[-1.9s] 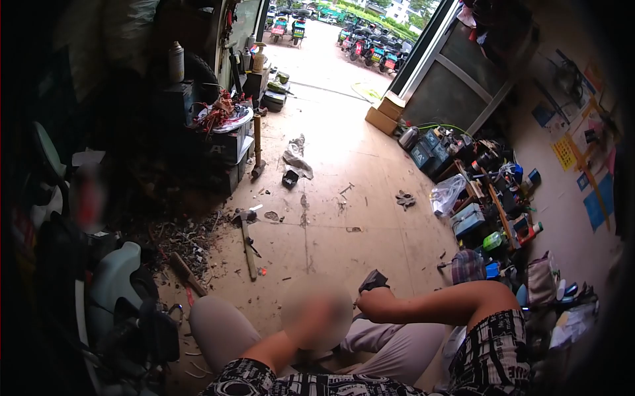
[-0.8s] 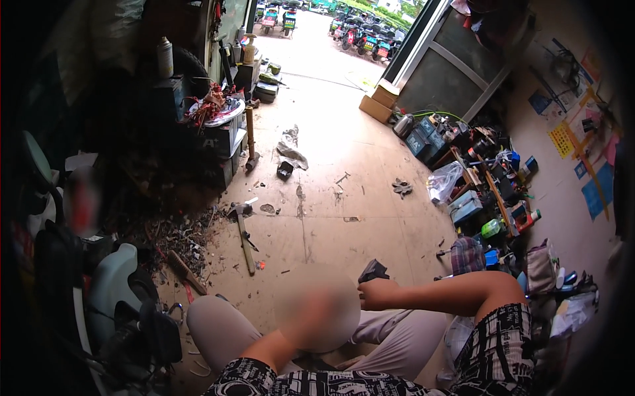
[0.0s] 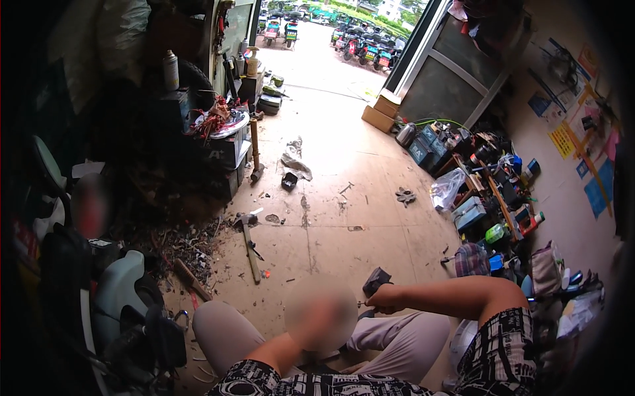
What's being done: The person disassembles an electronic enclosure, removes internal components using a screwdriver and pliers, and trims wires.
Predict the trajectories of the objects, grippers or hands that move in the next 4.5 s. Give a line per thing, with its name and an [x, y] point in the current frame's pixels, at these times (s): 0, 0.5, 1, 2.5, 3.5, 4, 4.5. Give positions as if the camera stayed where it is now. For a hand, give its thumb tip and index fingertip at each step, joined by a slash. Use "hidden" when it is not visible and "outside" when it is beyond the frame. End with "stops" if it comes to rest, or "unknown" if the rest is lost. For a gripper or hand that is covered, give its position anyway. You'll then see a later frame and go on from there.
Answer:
left hand: [340, 312]/[342, 307] [337, 305]/[340, 311] [334, 302]/[340, 312] [335, 325]/[339, 299] stops

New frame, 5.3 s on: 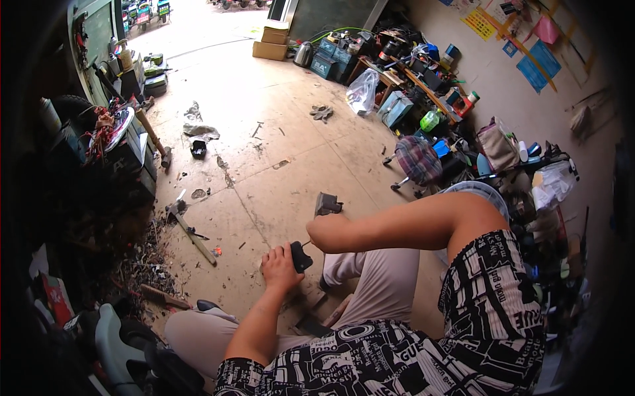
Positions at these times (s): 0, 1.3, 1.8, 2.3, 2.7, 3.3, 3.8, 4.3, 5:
right hand: [317, 243]/[319, 238] [314, 244]/[311, 239] [315, 242]/[314, 237] [315, 243]/[313, 237] [320, 246]/[322, 243] [321, 241]/[335, 242] [323, 239]/[327, 231] [310, 231]/[322, 225] [318, 232]/[325, 231]

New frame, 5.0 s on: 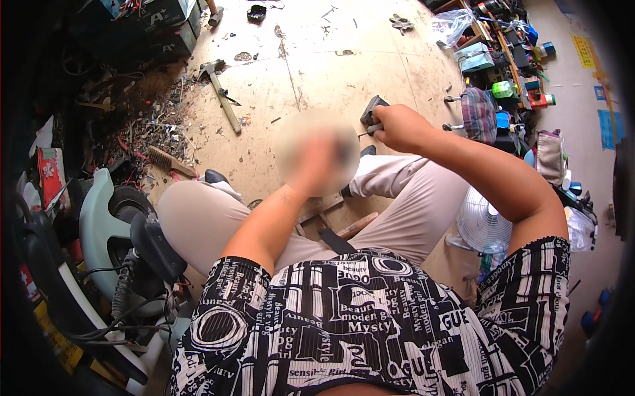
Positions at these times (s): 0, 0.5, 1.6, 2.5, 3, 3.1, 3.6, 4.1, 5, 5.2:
right hand: [378, 132]/[384, 135] [378, 134]/[375, 127] [370, 140]/[377, 129] [366, 136]/[376, 126] [368, 135]/[374, 122] [369, 136]/[375, 124] [367, 133]/[372, 122] [374, 135]/[376, 126] [370, 132]/[374, 120] [368, 132]/[373, 118]

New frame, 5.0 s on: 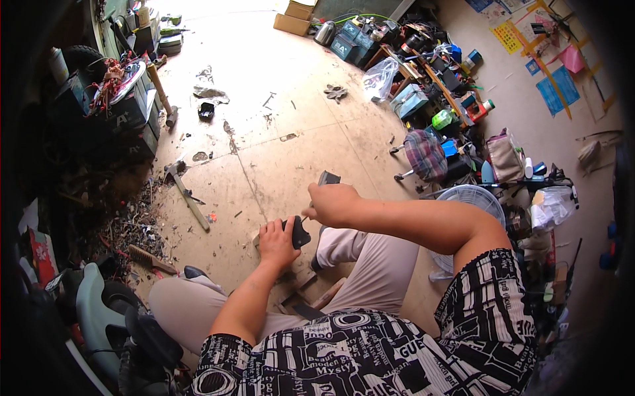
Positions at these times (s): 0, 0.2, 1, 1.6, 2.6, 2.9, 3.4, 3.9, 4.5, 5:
screwdriver with dark green handle: [309, 213] [309, 211] [303, 214] [327, 213] [323, 215] [326, 215] [319, 214] [318, 209] [300, 212] [282, 218]
black plastic end cap: [297, 233] [297, 233] [298, 232] [298, 232] [299, 232] [297, 231] [298, 233] [297, 233] [276, 219] [252, 217]
grey metal enclosure shell: [259, 240] [259, 240] [259, 240] [259, 240] [259, 240] [259, 240] [259, 240] [259, 240] [269, 235] [277, 230]
left hand: [295, 248]/[292, 218] [295, 248]/[292, 217] [297, 247]/[294, 218] [296, 246]/[292, 217] [297, 246]/[293, 217] [298, 247]/[293, 217] [295, 246]/[291, 218] [295, 246]/[290, 218] [282, 233]/[262, 209] [265, 211]/[246, 206]
right hand: [314, 211]/[316, 200] [312, 212]/[314, 198] [309, 223]/[299, 211] [306, 220]/[315, 215] [306, 221]/[314, 218] [307, 220]/[309, 218] [297, 221]/[307, 218] [298, 218]/[300, 212] [299, 223]/[288, 198] [281, 230]/[271, 205]

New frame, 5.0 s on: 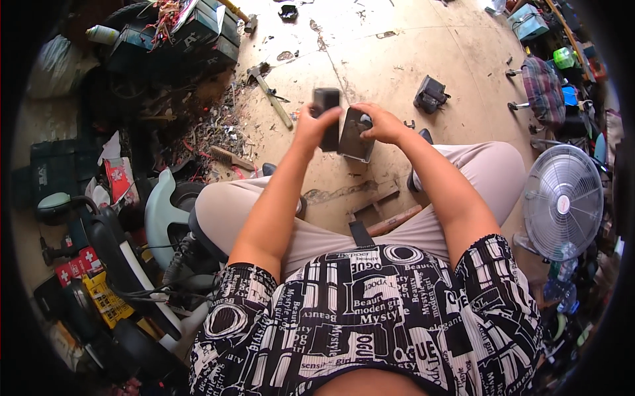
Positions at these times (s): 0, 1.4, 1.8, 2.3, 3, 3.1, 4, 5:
screwdriver with dark green handle: [367, 121] [392, 119] [371, 107] [370, 144] [364, 140] [375, 129] [432, 71] [443, 91]
black plastic end cap: [326, 117] [313, 120] [314, 109] [325, 106] [311, 148] [297, 140] hidden hidden
grey metal enclosure shell: [356, 135] [371, 138] [363, 139] stops
black housing with handle and wires: [431, 95] [431, 95] [431, 95] [431, 95] [431, 95] [431, 95] [431, 95] [398, 74]
left hand: [339, 111]/[323, 104] [309, 113]/[309, 114] [306, 105]/[307, 106] [314, 96]/[305, 94] [296, 64]/[306, 78] [298, 94]/[307, 113] [332, 152]/[329, 138] [347, 139]/[338, 143]
right hand: [364, 134]/[356, 105] [380, 126]/[392, 124] [354, 106]/[359, 107] [341, 121]/[351, 130] [320, 142]/[334, 144] [287, 119]/[302, 120] [412, 38]/[412, 44] [406, 69]/[419, 78]

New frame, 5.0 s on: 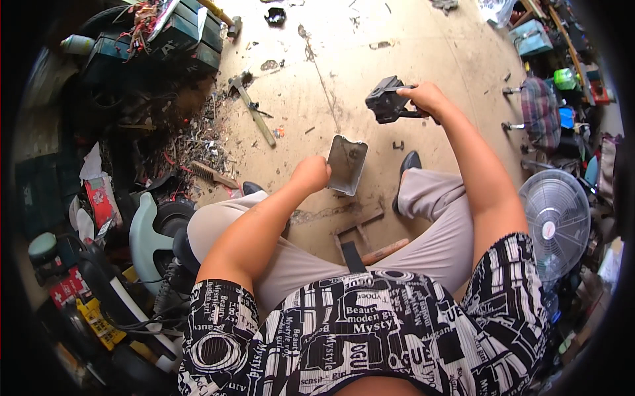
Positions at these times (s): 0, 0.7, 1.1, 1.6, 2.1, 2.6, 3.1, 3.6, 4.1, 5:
screwdriver with dark green handle: [437, 119] [415, 135] [378, 130] [374, 136] [382, 139] [376, 145] [371, 133] [353, 123] [378, 115] [313, 114]
grey metal enclosure shell: [345, 165] [282, 122] [273, 115] stops
black housing with handle and wires: [389, 100] [324, 80] [303, 94] [310, 108] [326, 109] [328, 113] [325, 104] [310, 100] [265, 106] [225, 109]
left hand: [331, 167]/[321, 169] [278, 111]/[270, 110] [268, 104]/[297, 89] [295, 134]/[287, 91] [310, 138]/[304, 91] [304, 139]/[301, 97] [308, 125]/[318, 122] [317, 110]/[322, 104] [294, 114]/[279, 96] [265, 107]/[245, 100]
right hand: [399, 92]/[411, 103] [405, 87]/[403, 107] [380, 87]/[379, 111] [343, 95]/[334, 96] [355, 106]/[345, 103] [351, 119]/[347, 103] [346, 126]/[350, 88] [335, 133]/[341, 88] [401, 68]/[380, 54] [329, 128]/[324, 113]

